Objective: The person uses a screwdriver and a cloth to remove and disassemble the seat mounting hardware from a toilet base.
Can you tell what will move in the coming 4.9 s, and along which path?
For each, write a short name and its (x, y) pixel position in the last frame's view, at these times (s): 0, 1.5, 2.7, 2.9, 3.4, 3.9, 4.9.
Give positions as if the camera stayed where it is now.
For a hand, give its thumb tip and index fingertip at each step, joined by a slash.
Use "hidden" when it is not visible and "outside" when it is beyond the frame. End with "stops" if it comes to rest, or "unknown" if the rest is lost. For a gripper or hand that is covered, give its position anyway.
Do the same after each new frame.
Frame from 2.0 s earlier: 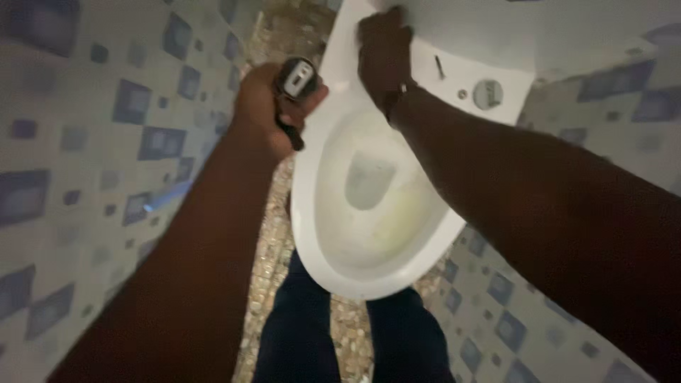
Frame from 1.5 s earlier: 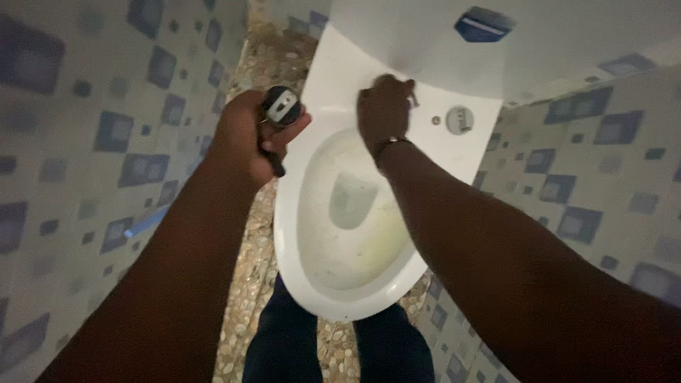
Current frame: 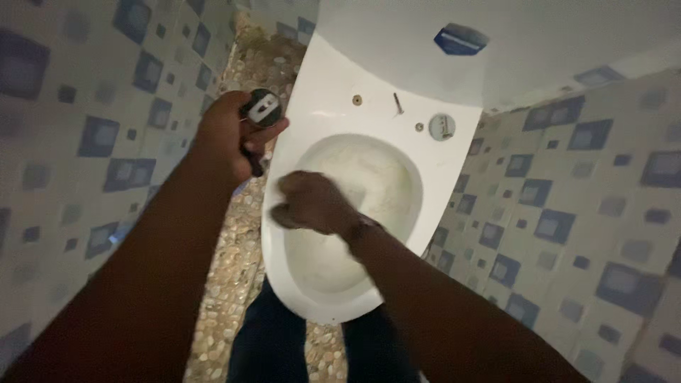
brown cloth: (285, 211) (396, 225) (403, 225) (399, 225) (389, 222) (383, 219) (300, 169)
black-handled screwdriver: (252, 161) hidden hidden hidden hidden hidden (275, 199)
round gray hinge mount: (263, 107) (354, 83) (355, 100) stops
left hand: (244, 95)/(263, 103) (364, 85)/(354, 85) (361, 116)/(357, 88) (363, 115)/(358, 85) (361, 121)/(354, 88) (359, 121)/(351, 80) (301, 148)/(302, 150)
right hand: (283, 216)/(289, 202) (405, 198)/(402, 197) (414, 202)/(410, 198) (411, 200)/(408, 197) (399, 198)/(396, 194) (392, 195)/(389, 190) (422, 147)/(428, 148)

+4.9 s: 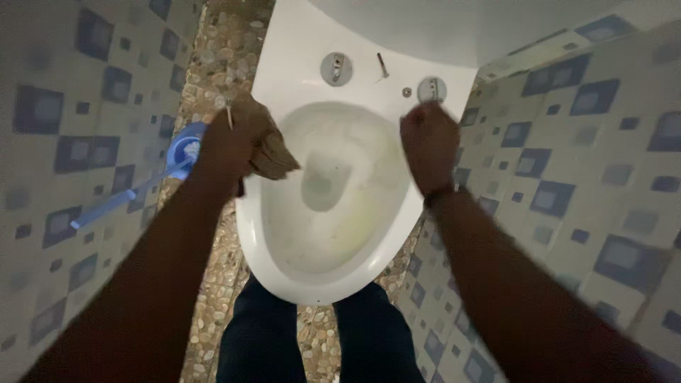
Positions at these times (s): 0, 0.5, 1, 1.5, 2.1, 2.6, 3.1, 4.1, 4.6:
left hand: (264, 119)/(268, 123) (273, 132)/(242, 97) unknown
right hand: (405, 117)/(412, 119) (412, 88)/(421, 87) (412, 91)/(430, 89) (409, 96)/(419, 91) stops

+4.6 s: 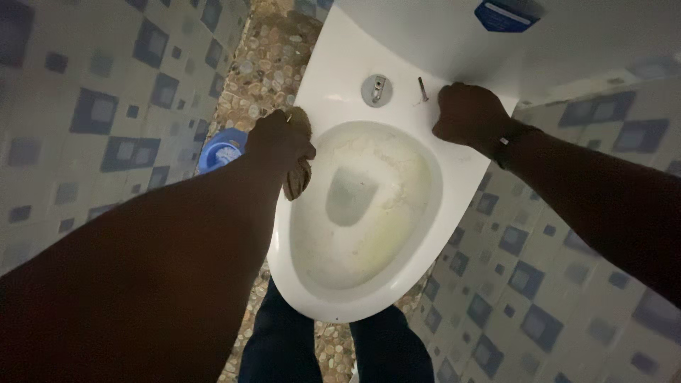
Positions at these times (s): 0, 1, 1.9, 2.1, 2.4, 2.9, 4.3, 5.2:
long metal screw: hidden (390, 75) (377, 81) stops
right hand: (449, 126)/(456, 116) (404, 69)/(406, 74) (385, 72)/(387, 74) (379, 74)/(380, 77) (379, 72)/(380, 78) (378, 83)/(387, 83) (394, 153)/(405, 164) (454, 133)/(495, 120)

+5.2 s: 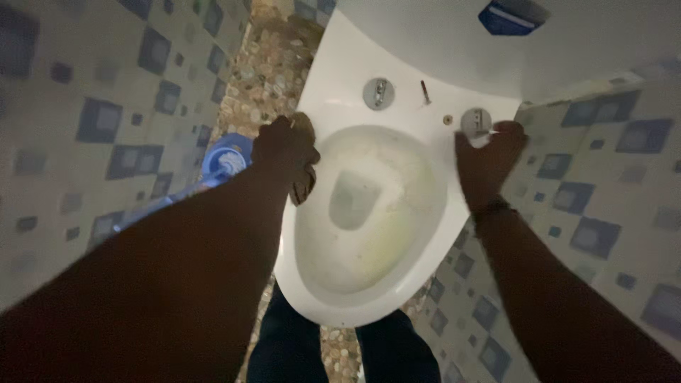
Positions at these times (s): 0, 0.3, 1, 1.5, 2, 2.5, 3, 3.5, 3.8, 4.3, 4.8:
brown cloth: (303, 164) (300, 164) (303, 162) (302, 164) (303, 163) (302, 163) (300, 162) (301, 163) (303, 162) (303, 163) (292, 132)
round gray hinge mount: (476, 122) (475, 123) (451, 123) (447, 121) stops
long metal screw: (425, 93) (425, 93) (425, 93) (425, 93) (425, 93) (425, 93) (422, 89) (462, 96) (469, 118) (467, 116) (327, 113)
left hand: (318, 156)/(293, 135) (315, 157)/(297, 138) (319, 158)/(291, 135) (319, 159)/(287, 134) (319, 158)/(287, 131) (319, 157)/(288, 130) (317, 159)/(286, 130) (316, 158)/(287, 131) (318, 161)/(288, 135) (323, 151)/(284, 131) (283, 96)/(292, 119)
right hand: (456, 135)/(497, 121) (460, 133)/(494, 113) (432, 134)/(466, 120) (429, 131)/(461, 119) (425, 130)/(459, 123) (440, 124)/(475, 117) (423, 104)/(434, 103) (465, 106)/(470, 107) (479, 118)/(478, 117) (475, 120)/(476, 117) (355, 130)/(350, 125)

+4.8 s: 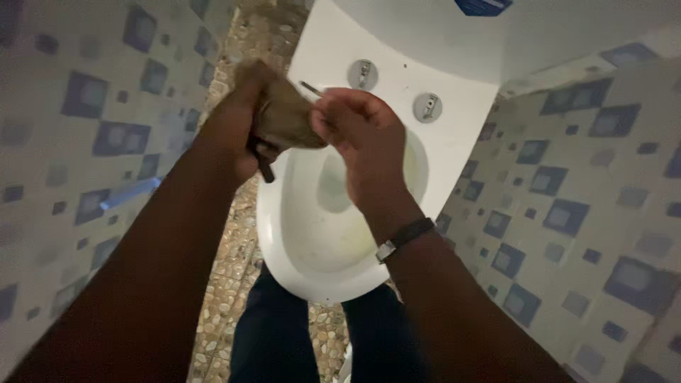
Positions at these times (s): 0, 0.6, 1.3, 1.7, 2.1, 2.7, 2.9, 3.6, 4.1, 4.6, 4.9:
brown cloth: (279, 109) (169, 55) (197, 79) (243, 82) (264, 78) (216, 60) (257, 71) (238, 62) (285, 112) (291, 115) (291, 114)
black-handled screwdriver: (260, 162) (148, 121) (147, 154) (222, 177) (257, 171) (201, 154) (217, 162) (220, 153) hidden hidden hidden
long metal screw: (312, 89) hidden hidden hidden hidden (327, 36) (308, 38) (417, 88) (442, 102) (437, 105) (435, 104)
left hand: (270, 72)/(280, 96) (35, 0)/outside (187, 63)/(180, 46) (276, 115)/(268, 92) (291, 115)/(276, 85) (185, 53)/(201, 34) (208, 44)/(233, 35) (241, 58)/(219, 48) (291, 135)/(271, 110) (301, 145)/(282, 129) (301, 147)/(286, 123)
right hand: (336, 102)/(333, 99) (244, 17)/(236, 18) (228, 39)/(222, 22) (287, 88)/(299, 81) (339, 96)/(340, 101) (370, 66)/(357, 53) (337, 64)/(337, 49) (427, 106)/(427, 99) (453, 103)/(452, 107) (449, 104)/(447, 107) (445, 106)/(443, 106)

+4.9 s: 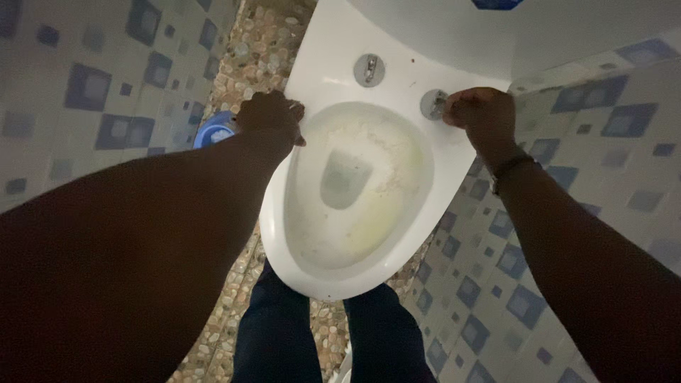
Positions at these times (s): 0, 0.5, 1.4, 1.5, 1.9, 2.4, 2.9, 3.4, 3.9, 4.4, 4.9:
brown cloth: (294, 110) (294, 112) (295, 110) (296, 111) (294, 109) (294, 111) (295, 112) (264, 151) (260, 116) (306, 104) (309, 99)
black-handled screwdriver: hidden hidden hidden hidden hidden hidden hidden (268, 200) (356, 155) (490, 92) (478, 91)
left hand: (303, 144)/(288, 119) (305, 145)/(278, 114) (304, 143)/(280, 115) (304, 142)/(279, 111) (305, 145)/(280, 116) (303, 144)/(278, 114) (302, 144)/(274, 114) (271, 139)/(261, 139) (263, 85)/(266, 97) (305, 131)/(305, 110) (309, 96)/(286, 87)
right hand: (452, 103)/(450, 103) (442, 100)/(442, 103) (433, 99)/(444, 93) (436, 101)/(448, 83) (443, 96)/(453, 96) (443, 104)/(450, 99) (438, 87)/(462, 98) (269, 212)/(270, 196) (362, 163)/(365, 161) (489, 91)/(497, 89) (476, 93)/(483, 90)

